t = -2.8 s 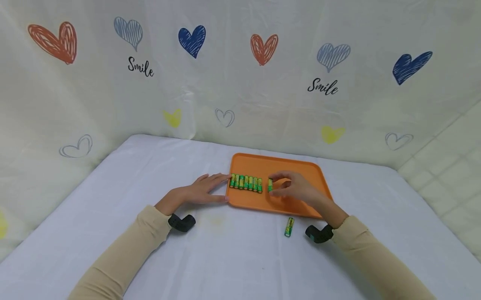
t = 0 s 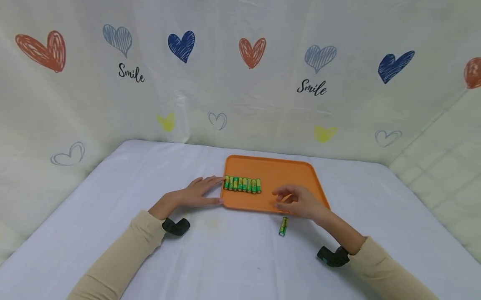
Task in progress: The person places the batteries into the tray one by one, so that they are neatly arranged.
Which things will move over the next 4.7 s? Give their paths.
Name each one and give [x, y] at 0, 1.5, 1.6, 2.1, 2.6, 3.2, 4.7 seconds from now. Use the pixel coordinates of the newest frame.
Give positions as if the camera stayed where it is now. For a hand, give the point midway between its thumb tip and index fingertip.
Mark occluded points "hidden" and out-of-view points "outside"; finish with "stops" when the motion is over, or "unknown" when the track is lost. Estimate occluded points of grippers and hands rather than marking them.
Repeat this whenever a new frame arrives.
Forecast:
green and yellow battery: [283, 226] [284, 227] [284, 226] [284, 224] [281, 213] [277, 201] hidden
right hand: [281, 201] [291, 228] [291, 229] [292, 226] [289, 214] [286, 201] unknown

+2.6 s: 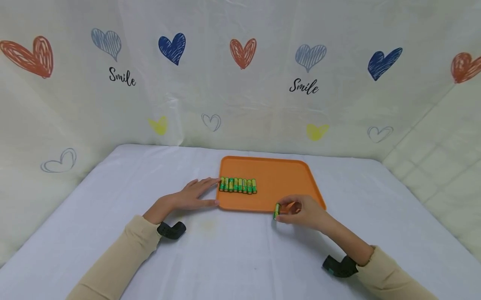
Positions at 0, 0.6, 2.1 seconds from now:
green and yellow battery: [277, 212] [273, 200] hidden
right hand: [284, 213] [281, 200] unknown

